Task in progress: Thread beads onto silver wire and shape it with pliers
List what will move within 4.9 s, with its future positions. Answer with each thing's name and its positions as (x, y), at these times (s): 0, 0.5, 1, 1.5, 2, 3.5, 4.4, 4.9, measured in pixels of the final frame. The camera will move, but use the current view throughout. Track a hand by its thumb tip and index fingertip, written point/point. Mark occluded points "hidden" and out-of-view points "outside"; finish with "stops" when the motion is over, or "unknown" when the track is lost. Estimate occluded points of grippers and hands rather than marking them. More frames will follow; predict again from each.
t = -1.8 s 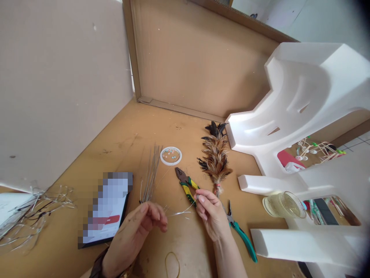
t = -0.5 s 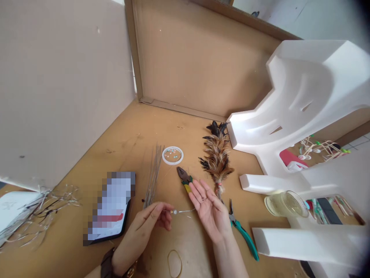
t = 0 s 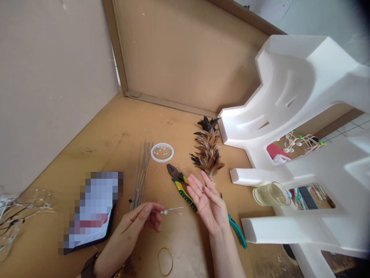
silver beading wire: (167, 212) (178, 215) (178, 218) (179, 219) (180, 218) (177, 211) stops
left hand: (154, 205)/(165, 210) (156, 211)/(168, 217) (160, 212)/(170, 220) (158, 213)/(170, 220) (157, 213)/(169, 220) (151, 210)/(164, 217) stops
right hand: (207, 188)/(202, 173) (205, 193)/(204, 176) (205, 190)/(202, 173) (206, 191)/(204, 172) (203, 185)/(199, 178) (201, 185)/(198, 182) (202, 187)/(200, 185) (201, 189)/(200, 186)

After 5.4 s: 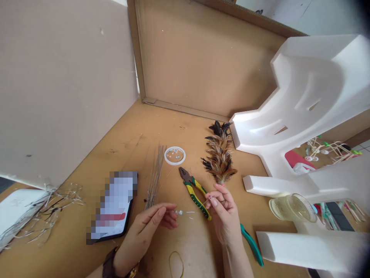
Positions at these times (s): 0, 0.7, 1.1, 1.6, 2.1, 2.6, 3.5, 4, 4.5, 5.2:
silver beading wire: (185, 212) (184, 207) (183, 208) (181, 213) (181, 212) (180, 215) (172, 220) (176, 215) (172, 210) (162, 200)
small silver bead: (209, 198) (208, 203) (206, 206) (199, 207) (196, 211) (187, 218) hidden hidden hidden hidden
left hand: (166, 208)/(176, 207) (163, 203)/(172, 200) (160, 202)/(170, 198) (173, 215)/(178, 212) (173, 211)/(174, 218) (176, 216)/(176, 225) (178, 223)/(176, 220) (176, 218)/(174, 214) (161, 203)/(175, 203) (155, 192)/(162, 188)
right hand: (212, 199)/(215, 186) (208, 207)/(208, 202) (206, 211)/(207, 207) (199, 210)/(199, 207) (197, 215)/(195, 212) (191, 222)/(188, 220) (182, 215)/(174, 224) (197, 202)/(190, 212) (190, 192)/(185, 205) (177, 151)/(174, 149)

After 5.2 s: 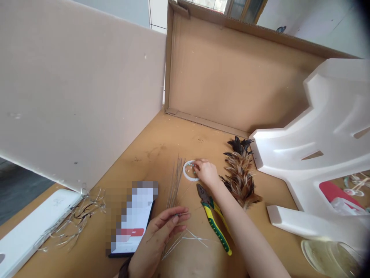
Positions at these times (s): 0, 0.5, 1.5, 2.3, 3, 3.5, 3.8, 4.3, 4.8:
silver beading wire: (184, 226) (183, 225) (187, 235) (185, 240) (198, 251) stops
pale green bead: hidden hidden (213, 211) (217, 227) (220, 241) stops
left hand: (177, 215)/(184, 211) (185, 220)/(184, 215) (186, 232)/(187, 231) (182, 232)/(184, 230) (190, 250)/(188, 251) stops
right hand: (197, 168)/(193, 164) (193, 166)/(192, 166) (216, 208)/(213, 206) (199, 273)/(195, 271) (224, 242)/(223, 241) (222, 242)/(224, 245) (223, 242)/(220, 235) (223, 241)/(221, 236) (225, 241)/(225, 239)

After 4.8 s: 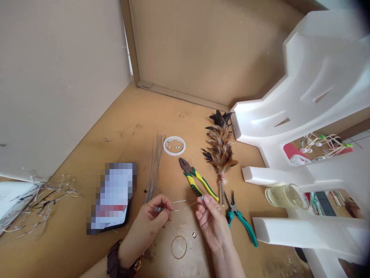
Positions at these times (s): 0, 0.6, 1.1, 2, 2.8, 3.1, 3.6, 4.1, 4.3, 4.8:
silver beading wire: (180, 209) (179, 210) (178, 210) (179, 215) (183, 216) (179, 214) (189, 219) stops
pale green bead: (202, 198) (200, 199) (197, 204) (178, 215) (179, 216) (175, 214) hidden hidden hidden hidden
shiny silver bead: (194, 235) (194, 235) (194, 235) (194, 235) (194, 235) (193, 235) (202, 219) (212, 208) stops
left hand: (171, 209)/(171, 211) (173, 210)/(171, 211) (175, 210)/(173, 215) (183, 220)/(185, 212) (174, 206)/(187, 206) (173, 201)/(183, 202) (183, 220)/(184, 214) stops
right hand: (205, 198)/(205, 196) (203, 200)/(202, 197) (199, 206)/(202, 197) (187, 214)/(186, 213) (196, 218)/(194, 210) (197, 241)/(192, 236) (205, 222)/(202, 217) (214, 209)/(211, 204) stops

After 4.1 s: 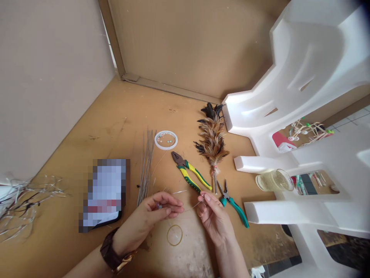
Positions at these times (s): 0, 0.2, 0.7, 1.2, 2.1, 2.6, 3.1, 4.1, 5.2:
silver beading wire: (185, 209) (185, 209) (184, 209) (185, 210) (184, 209) (185, 210) (185, 211) (182, 211) (176, 208)
shiny silver bead: (203, 196) (203, 196) (203, 196) (203, 199) (204, 197) (204, 199) (205, 202) (189, 213) (177, 209)
right hand: (206, 196)/(203, 192) (205, 196)/(204, 192) (206, 198)/(205, 193) (205, 201)/(205, 195) (206, 199)/(207, 195) (206, 200)/(207, 194) (207, 202)/(207, 198) (191, 216)/(199, 190) (180, 214)/(181, 208)

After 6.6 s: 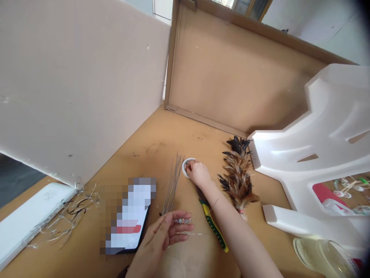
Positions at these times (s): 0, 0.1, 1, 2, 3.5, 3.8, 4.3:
silver beading wire: (186, 221) (186, 221) (187, 226) (188, 223) (188, 227) (194, 233) (199, 244)
shiny silver bead: (189, 221) (189, 221) (191, 226) (191, 223) (189, 226) (193, 232) hidden
pale green bead: hidden hidden hidden hidden (227, 204) (226, 220) (218, 229)
left hand: (171, 213)/(185, 215) (173, 214)/(186, 216) (176, 215)/(188, 220) (177, 213)/(189, 218) (187, 226)/(187, 223) (193, 234)/(192, 228) (199, 246)/(198, 238)
right hand: (189, 167)/(188, 168) (192, 167)/(190, 167) (193, 162)/(190, 161) (192, 164)/(190, 164) (231, 205)/(226, 205) (230, 222)/(226, 222) (222, 230)/(218, 229)

